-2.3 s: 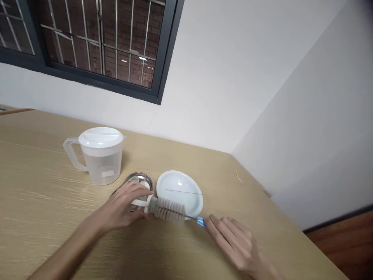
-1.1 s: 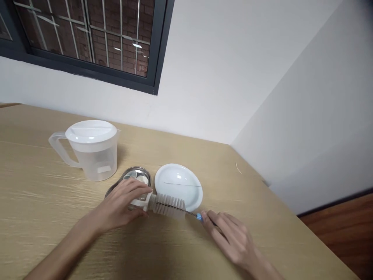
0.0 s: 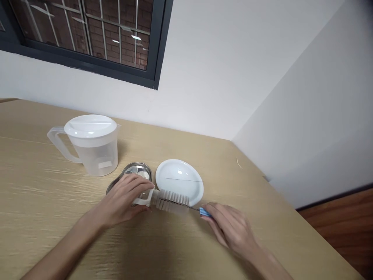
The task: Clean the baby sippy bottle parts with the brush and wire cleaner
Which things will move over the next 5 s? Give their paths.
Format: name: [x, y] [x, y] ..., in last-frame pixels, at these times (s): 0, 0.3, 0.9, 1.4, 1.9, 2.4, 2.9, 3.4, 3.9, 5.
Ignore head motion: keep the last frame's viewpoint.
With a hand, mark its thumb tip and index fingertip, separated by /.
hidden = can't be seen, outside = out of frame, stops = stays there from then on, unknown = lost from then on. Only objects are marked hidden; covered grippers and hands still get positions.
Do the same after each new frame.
bottle brush with blue handle: [186, 205] [186, 207] [186, 215] [185, 211] [187, 215] [186, 212] [186, 210] [188, 216] [188, 210] [184, 210]
clear sippy bottle with white handles: [142, 196] [141, 198] [141, 200] [139, 197] [141, 200] [140, 198] [141, 200] [145, 204] [142, 200] [140, 199]
left hand: [146, 204]/[154, 189] [147, 205]/[155, 189] [147, 206]/[156, 191] [145, 204]/[154, 190] [147, 207]/[155, 192] [145, 206]/[153, 190] [147, 207]/[155, 192] [149, 209]/[159, 195] [150, 211]/[154, 193] [144, 207]/[150, 191]
right hand: [207, 216]/[203, 210] [205, 214]/[205, 218] [201, 221]/[205, 229] [202, 220]/[208, 232] [210, 225]/[207, 222] [216, 228]/[204, 219] [210, 223]/[208, 217] [206, 219]/[213, 233] [216, 220]/[209, 216] [207, 220]/[201, 216]

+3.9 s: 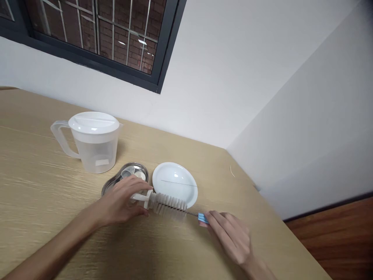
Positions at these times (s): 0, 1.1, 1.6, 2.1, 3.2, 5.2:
bottle brush with blue handle: [183, 211] [181, 211] [205, 198] [226, 188] [205, 197] [207, 202]
clear sippy bottle with white handles: [140, 198] [138, 197] [136, 192] [141, 188] [151, 208] [148, 208]
left hand: [146, 209]/[152, 192] [141, 205]/[148, 190] [138, 197]/[146, 185] [143, 203]/[147, 177] [152, 229]/[156, 200] [142, 228]/[151, 196]
right hand: [209, 222]/[203, 218] [201, 222]/[195, 217] unknown

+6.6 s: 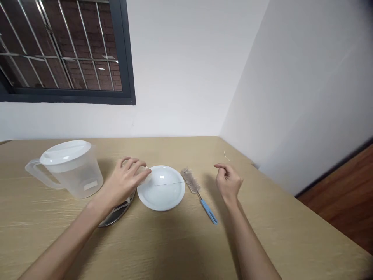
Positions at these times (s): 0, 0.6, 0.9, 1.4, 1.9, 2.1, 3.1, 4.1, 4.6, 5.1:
clear sippy bottle with white handles: [139, 176] [146, 161] [147, 168] [139, 171] [85, 176] [65, 205] [75, 228] [122, 229] stops
left hand: [136, 174]/[150, 171] [147, 170]/[159, 174] [145, 170]/[157, 174] [138, 170]/[150, 165] [94, 177]/[85, 165] [73, 201]/[65, 190] [80, 234]/[74, 210] [113, 232]/[109, 203] [97, 165]/[95, 184] [128, 202]/[129, 193]
right hand: [223, 170]/[215, 167] [222, 170]/[215, 168] [221, 170]/[214, 168] [219, 171]/[212, 169] [216, 172]/[209, 170] [213, 173]/[207, 171] [210, 174]/[205, 171] stops

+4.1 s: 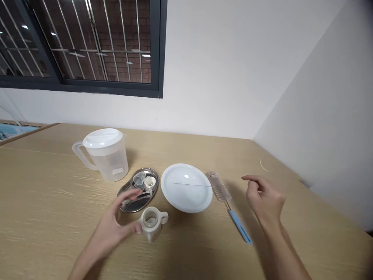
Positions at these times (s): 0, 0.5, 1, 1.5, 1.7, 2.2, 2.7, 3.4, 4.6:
clear nipple with weighted straw: [140, 197] [140, 197] [140, 197] [147, 191] [145, 192] [134, 183] [141, 195] [151, 216] [151, 217]
left hand: [143, 223]/[139, 192] [131, 154]/[129, 172] [154, 195]/[154, 186] [152, 193]/[153, 190] [151, 193]/[151, 189] [135, 182]/[132, 173] [137, 201]/[138, 181] [146, 229]/[158, 205] [147, 232]/[159, 215]
right hand: [254, 183]/[244, 179] [254, 182]/[244, 178] [251, 183]/[241, 179] [250, 183]/[240, 179] [250, 183]/[240, 180] [247, 183]/[237, 180] stops

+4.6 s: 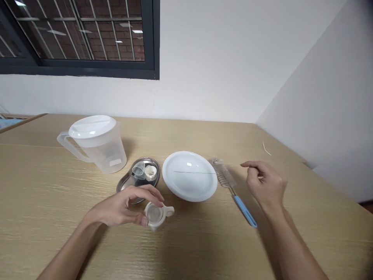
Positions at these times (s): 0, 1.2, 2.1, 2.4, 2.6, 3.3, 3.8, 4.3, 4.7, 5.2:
white screw collar ring: [150, 171] [150, 171] [150, 171] [148, 171] [147, 173] [139, 172] [132, 168] [133, 171] [134, 171] [131, 169]
left hand: [150, 229]/[163, 209] [146, 222]/[162, 207] [147, 226]/[160, 194] [122, 176]/[132, 173] [118, 168]/[127, 170] [140, 182]/[138, 165] [133, 171]/[128, 161] [134, 174]/[129, 165] [132, 174]/[129, 165] [134, 173]/[128, 162]
right hand: [253, 169]/[242, 166] [254, 170]/[243, 166] [151, 167]/[151, 160] [145, 181]/[148, 166] [144, 180]/[147, 168] [138, 178]/[134, 166] [136, 171]/[130, 164] [133, 172]/[132, 168] [133, 168]/[134, 166] [132, 166]/[136, 158]

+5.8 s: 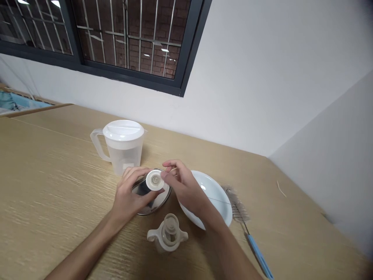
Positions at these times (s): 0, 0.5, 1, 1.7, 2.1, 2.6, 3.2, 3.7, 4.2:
clear sippy bottle with white handles: [168, 236] [168, 236] [168, 236] [170, 225] [172, 224] [169, 223] [166, 222] stops
white screw collar ring: [155, 180] [154, 184] [177, 216] [171, 219] [167, 221] [169, 220] [168, 220] [168, 220] [169, 212]
left hand: [158, 186]/[153, 172] [159, 193]/[152, 166] [165, 269]/[176, 196] [171, 247]/[176, 202] [170, 241]/[175, 198] [168, 240]/[172, 203] [168, 235]/[172, 206] [166, 235]/[171, 205] [166, 233]/[173, 203]
right hand: [162, 173]/[163, 166] [160, 176]/[152, 184] [177, 226]/[171, 206] [176, 228]/[159, 213] [178, 226]/[154, 222] [172, 231]/[167, 226] [176, 227]/[164, 220] [170, 228]/[166, 222] [159, 231]/[168, 206]

